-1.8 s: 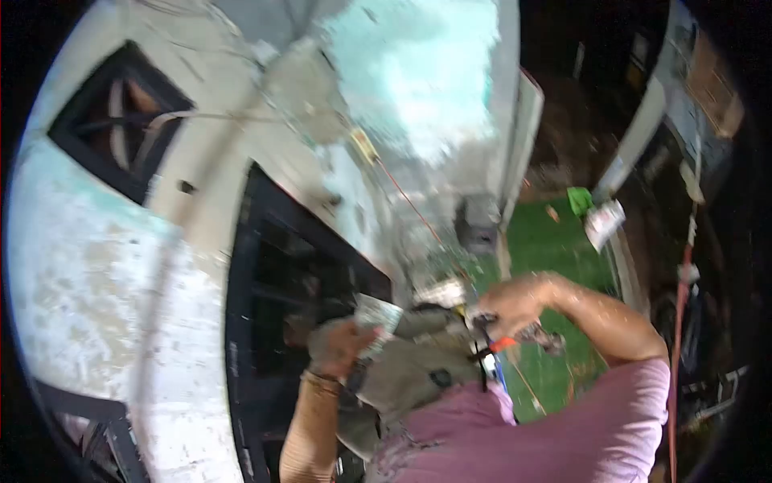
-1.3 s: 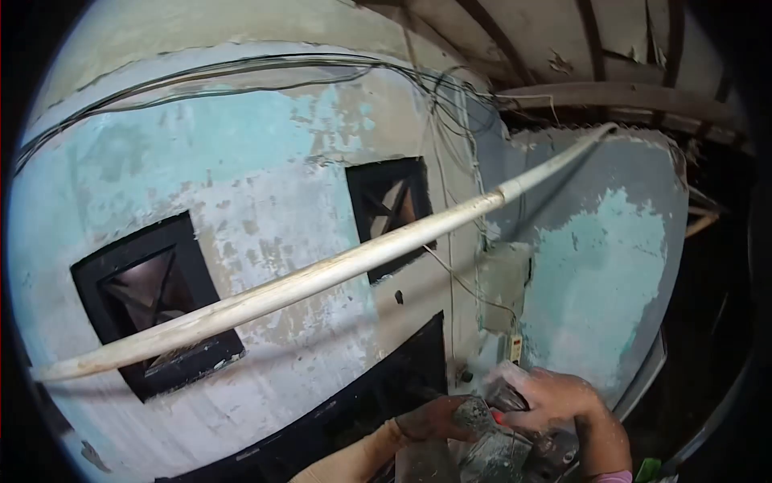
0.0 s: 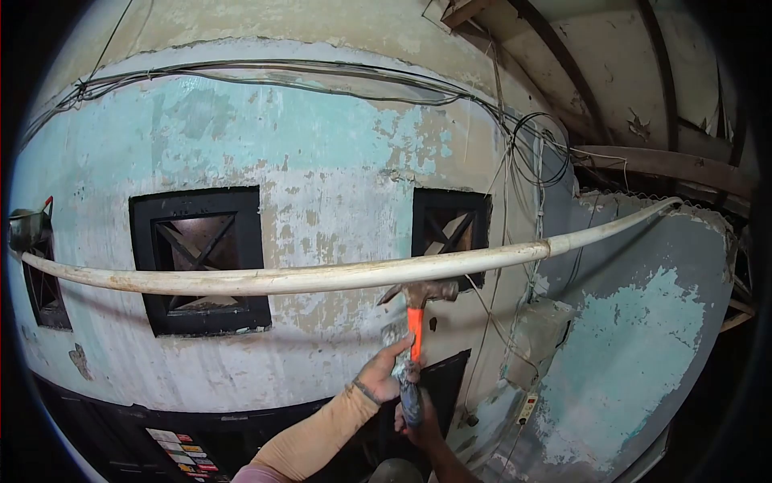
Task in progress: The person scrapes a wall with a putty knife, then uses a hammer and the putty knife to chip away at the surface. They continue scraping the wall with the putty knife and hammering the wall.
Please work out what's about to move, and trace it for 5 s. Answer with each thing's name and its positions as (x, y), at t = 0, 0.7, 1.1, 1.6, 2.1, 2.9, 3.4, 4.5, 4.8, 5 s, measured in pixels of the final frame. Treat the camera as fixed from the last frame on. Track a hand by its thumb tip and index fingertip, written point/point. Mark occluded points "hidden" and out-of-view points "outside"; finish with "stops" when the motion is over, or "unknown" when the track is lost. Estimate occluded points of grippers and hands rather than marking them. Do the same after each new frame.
claw hammer with orange and black handle: (415, 342) (423, 182) (422, 191) (433, 190) (416, 196) (427, 182) (422, 196) (429, 192) stops
putty knife with dark blue handle: (404, 368) (300, 299) (307, 286) (329, 280) (330, 307) (280, 315) (293, 299) (293, 308) (315, 280) (331, 262)
left hand: (411, 336)/(421, 343) (331, 299)/(326, 291) (325, 297)/(318, 290) (339, 296)/(327, 280) (365, 317)/(356, 289) (313, 319)/(304, 304) (312, 310)/(317, 300) (318, 314)/(306, 289) (323, 315)/(319, 289) (346, 273)/(330, 245)
right hand: (404, 404)/(403, 398) (430, 240)/(444, 229) (426, 253)/(441, 240) (430, 251)/(448, 241) (411, 262)/(433, 241) (443, 237)/(455, 232) (421, 257)/(439, 244) (448, 247)/(459, 240) (431, 248)/(445, 239) (439, 245)/(449, 237)

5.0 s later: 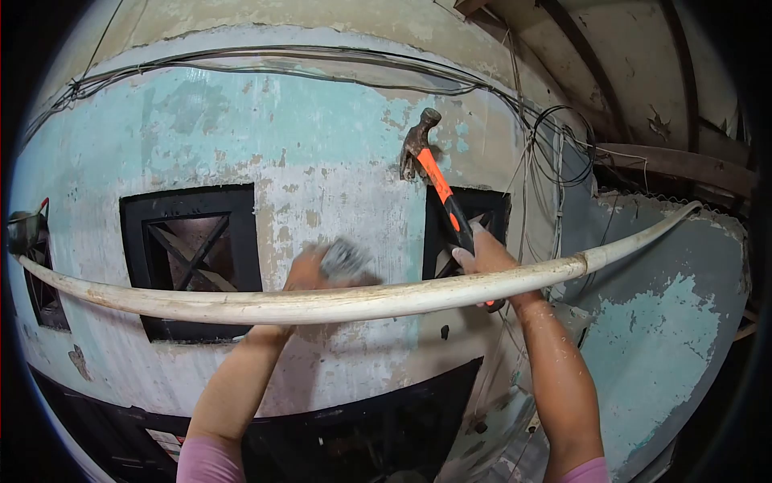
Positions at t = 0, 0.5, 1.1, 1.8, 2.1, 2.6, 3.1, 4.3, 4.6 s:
claw hammer with orange and black handle: (444, 192) (444, 195) (449, 195) (462, 335) (466, 337) (429, 355) (430, 321) (450, 187) (452, 186)
putty knife with dark blue handle: (333, 268) (395, 160) (387, 169) (338, 240) (354, 276) (375, 314) (367, 278) (378, 265) (390, 253)
left hand: (350, 281)/(332, 249) (424, 155)/(415, 160) (412, 165)/(399, 171) (363, 240)/(350, 239) (363, 281)/(370, 263) (394, 311)/(387, 303) (388, 293)/(381, 280) (397, 270)/(389, 261) (412, 249)/(399, 238)
right hand: (454, 253)/(466, 242) (462, 260)/(470, 249) (469, 259)/(481, 247) (486, 395)/(496, 382) (471, 409)/(482, 396) (431, 433)/(448, 419) (414, 405)/(434, 393) (438, 275)/(473, 238) (443, 249)/(467, 234)

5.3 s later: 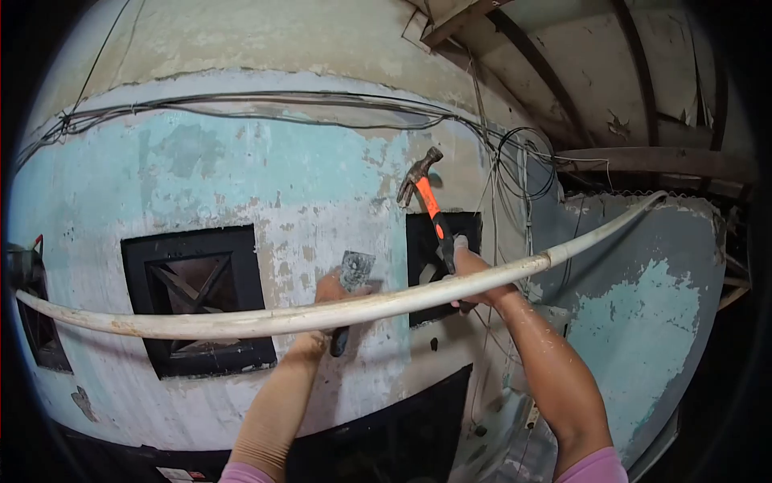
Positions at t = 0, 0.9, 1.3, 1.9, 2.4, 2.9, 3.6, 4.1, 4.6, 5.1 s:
claw hammer with orange and black handle: (433, 210) (445, 203) (456, 203) (429, 222) (432, 213) (435, 207) (452, 206) (441, 217) (426, 216) (436, 227)
putty knife with dark blue handle: (349, 292) (313, 306) (313, 309) (316, 313) (307, 311) (304, 317) (311, 311) (317, 298) (315, 310) (312, 323)
left hand: (366, 292)/(346, 273) (327, 312)/(326, 296) (322, 309)/(327, 299) (330, 310)/(328, 297) (323, 314)/(322, 300) (318, 320)/(325, 307) (325, 320)/(322, 306) stops
right hand: (442, 278)/(459, 257) (464, 234)/(471, 269) (449, 265)/(465, 242) (435, 288)/(452, 260) (444, 252)/(456, 272) (456, 274)/(467, 251) (500, 257)/(494, 237) (454, 272)/(462, 251) (442, 285)/(453, 255) (453, 287)/(465, 274)

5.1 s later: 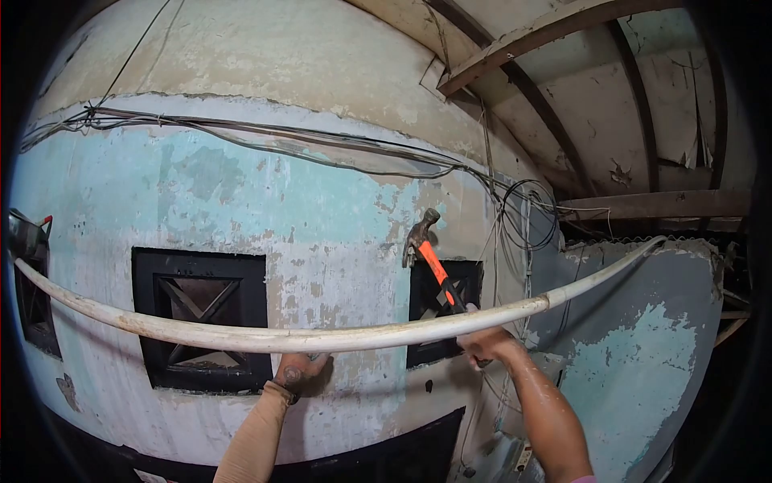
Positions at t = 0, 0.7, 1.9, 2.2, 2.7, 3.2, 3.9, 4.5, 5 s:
claw hammer with orange and black handle: (440, 275) (447, 257) (487, 285) (478, 371) (440, 465) outside outside outside outside
putty knife with dark blue handle: (314, 356) (317, 354) (454, 264) (458, 342) (383, 437) outside outside outside outside
left hand: (329, 354)/(323, 338) (331, 352)/(328, 336) (459, 276)/(470, 259) (465, 353)/(475, 327) (398, 423)/(397, 417) (330, 479)/(325, 472) outside outside outside
right hand: (452, 332)/(465, 321) (507, 293)/(490, 281) (536, 322)/(522, 312) (491, 416)/(492, 408) outside outside outside outside outside

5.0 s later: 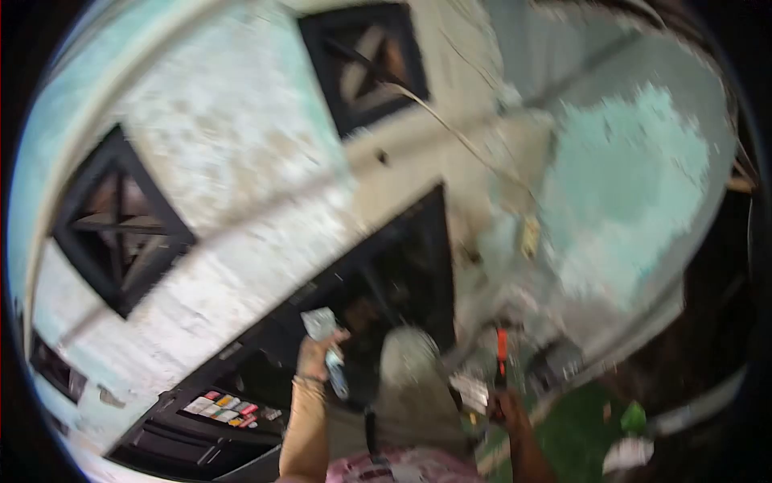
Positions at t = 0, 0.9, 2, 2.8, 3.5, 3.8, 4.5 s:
claw hammer with orange and black handle: (502, 355) (395, 357) outside (269, 8) outside outside outside
putty knife with dark blue handle: (328, 348) (274, 343) (272, 38) (249, 25) (131, 29) (134, 1) outside
left hand: (339, 335)/(337, 329) (277, 323)/(284, 320) (291, 33)/(291, 26) (274, 3)/(276, 21) outside unknown
right hand: (498, 390)/(496, 408) (429, 401)/(433, 390) (242, 17)/(262, 38) (334, 66)/(335, 52) (307, 26)/(320, 21) (287, 25)/(303, 12) (287, 30)/(304, 23)

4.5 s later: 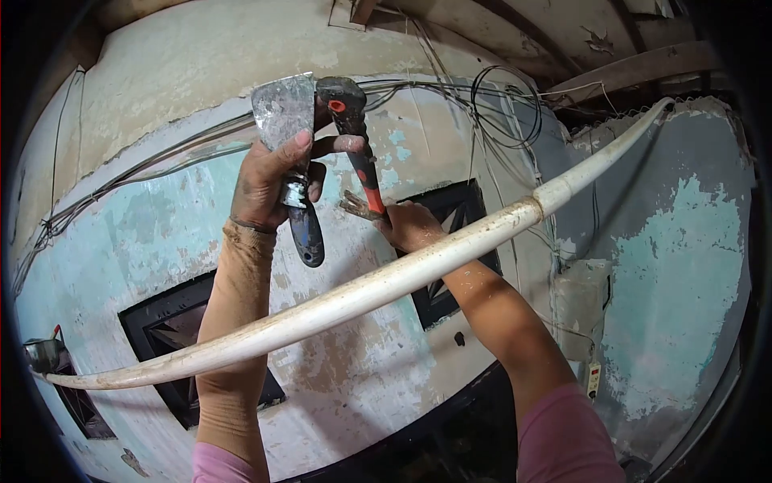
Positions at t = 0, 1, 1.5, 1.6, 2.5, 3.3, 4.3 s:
claw hammer with orange and black handle: (365, 171) (352, 100) (405, 178) (396, 172) (365, 172) (391, 166) (505, 222)
putty knife with dark blue handle: (294, 173) (313, 173) (233, 210) (235, 209) (290, 193) (317, 187) (334, 290)
left hand: (306, 128)/(324, 111) (309, 139)/(323, 97) (238, 172)/(265, 148) (238, 173)/(266, 146) (297, 167)/(329, 143) (334, 161)/(358, 146) (355, 281)/(355, 276)
right hand: (381, 225)/(395, 218) (300, 208)/(311, 200) (395, 242)/(409, 231) (393, 238)/(406, 225) (376, 221)/(381, 205) (376, 213)/(366, 198) (430, 307)/(433, 292)

